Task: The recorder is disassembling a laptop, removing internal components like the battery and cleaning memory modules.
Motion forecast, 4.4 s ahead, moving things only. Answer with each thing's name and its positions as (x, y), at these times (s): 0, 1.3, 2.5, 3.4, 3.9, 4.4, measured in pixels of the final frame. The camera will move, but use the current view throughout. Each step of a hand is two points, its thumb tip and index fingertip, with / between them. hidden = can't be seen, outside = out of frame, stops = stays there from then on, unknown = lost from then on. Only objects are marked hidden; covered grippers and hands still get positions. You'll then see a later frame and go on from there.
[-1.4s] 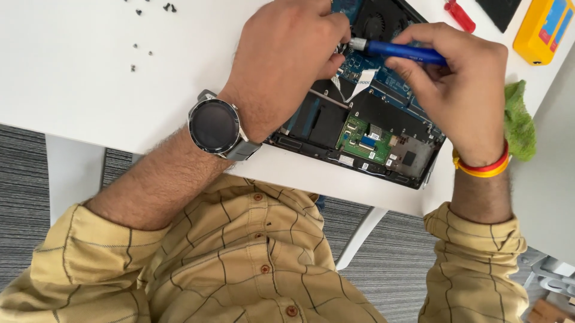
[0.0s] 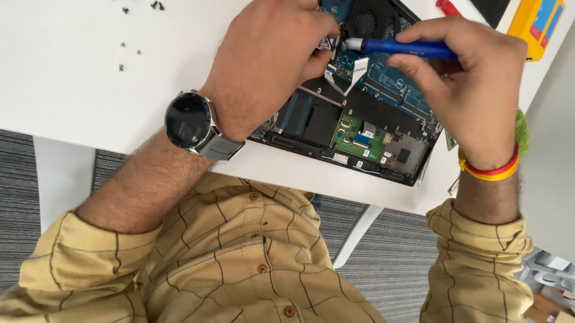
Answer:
blue-handled precision screwdriver: (395, 48) (371, 53) (474, 89) (456, 96) stops
green cleaning cloth: (521, 133) (521, 133) (521, 133) (521, 133) (556, 132) hidden
green RAM module: hidden (457, 138) (457, 138) (403, 203) (328, 229) (320, 215)
left hand: (330, 60)/(329, 36) (329, 59)/(326, 41) (341, 110)/(331, 94) (353, 214)/(366, 179) (313, 227)/(337, 195) (322, 228)/(325, 211)
right hand: (398, 59)/(411, 42) (354, 60)/(379, 41) (471, 99)/(490, 78) (417, 204)/(426, 194) (494, 151)/(517, 142) unknown

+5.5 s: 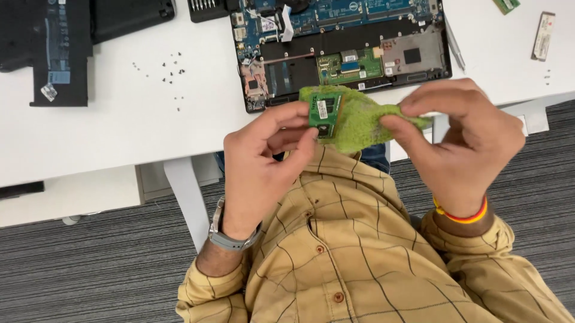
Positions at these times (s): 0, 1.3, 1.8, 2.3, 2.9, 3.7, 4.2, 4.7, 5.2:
green cleaning cloth: (359, 121) hidden hidden (485, 129) (382, 177) (356, 121) (375, 102) (333, 144) (342, 146)
green RAM module: (324, 115) (323, 79) (343, 98) (372, 149) (350, 183) (337, 117) (320, 104) (308, 87) (311, 101)
left hand: (312, 134)/(310, 105) (309, 70)/(310, 72) (324, 106)/(324, 88) (355, 164)/(358, 140) (351, 184)/(335, 183) (328, 100)/(330, 114) (311, 92)/(310, 113) (299, 81)/(302, 99) (301, 90)/(300, 113)
right hand: (390, 118)/(410, 99) (422, 144)/(426, 135) (441, 136)/(447, 131) (509, 143)/(521, 138) (374, 168)/(378, 144) (359, 90)/(356, 104) (390, 79)/(385, 98) (324, 107)/(328, 122) (333, 108)/(339, 124)

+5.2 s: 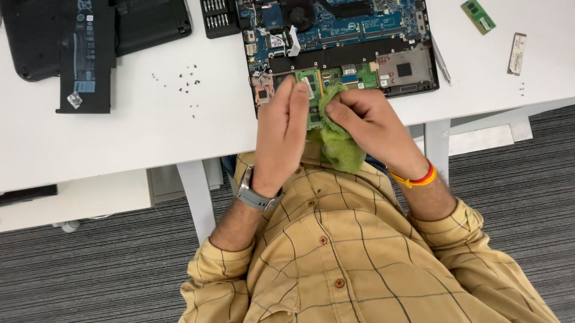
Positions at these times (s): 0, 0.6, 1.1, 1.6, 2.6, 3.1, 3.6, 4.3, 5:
green cleaning cloth: (340, 139) (338, 139) (346, 137) (346, 136) (331, 106) (482, 134) (418, 182) (491, 95) (482, 84)
green RAM module: (309, 97) (315, 106) (326, 120) (326, 120) (318, 118) (332, 135) (382, 154) (487, 45) (487, 45)
green RAM module: (478, 16) (478, 16) (478, 16) (478, 16) (478, 16) (478, 16) (478, 16) outside (424, 64)
left hand: (298, 86)/(299, 109) (309, 93)/(303, 114) (319, 103)/(313, 120) (321, 105)/(311, 123) (311, 109)/(303, 123) (321, 128)/(301, 141) (359, 179)/(349, 156) (343, 168)/(338, 151) (325, 139)/(324, 122)
right hand: (332, 105)/(338, 122) (330, 105)/(344, 122) (338, 98)/(343, 115) (344, 93)/(343, 112) (337, 137)/(339, 130) outside (401, 156)/(396, 150) (483, 14)/(508, 3) (451, 62)/(449, 51)

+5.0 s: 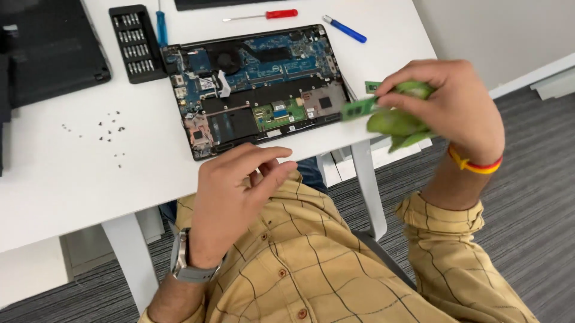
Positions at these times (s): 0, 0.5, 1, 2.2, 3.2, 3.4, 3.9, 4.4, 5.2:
green cleaning cloth: (402, 121) (333, 188) (326, 161) (309, 187) (313, 192) (298, 203) (311, 198) (310, 181) (304, 191)
green RAM module: (359, 109) (287, 191) (301, 190) (306, 178) (305, 184) (301, 178) (281, 177) (300, 180) (302, 173)
left hand: (293, 175)/(290, 161) (278, 196)/(274, 189) (288, 187)/(284, 184) (292, 180)/(286, 180) (288, 185)/(281, 183) (285, 183)/(280, 179) (269, 176)/(262, 173) (288, 179)/(282, 173) (287, 177)/(281, 172)
right hand: (378, 106)/(375, 98) (320, 182)/(315, 163) (326, 148)/(336, 129) (314, 166)/(327, 146) (313, 163)/(308, 153) (303, 177)/(301, 165) (320, 189)/(329, 185) (314, 156)/(308, 147) (309, 177)/(301, 161)

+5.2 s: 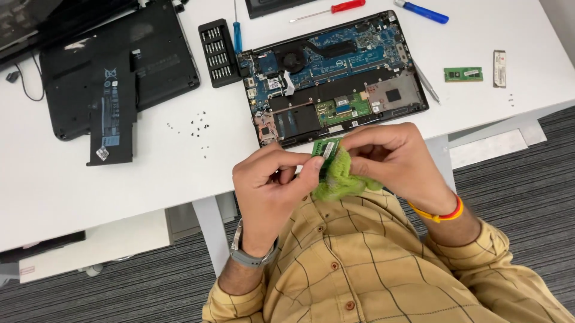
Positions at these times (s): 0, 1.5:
green cleaning cloth: (341, 179) (343, 194)
left hand: (319, 163)/(313, 158) (317, 165)/(303, 170)

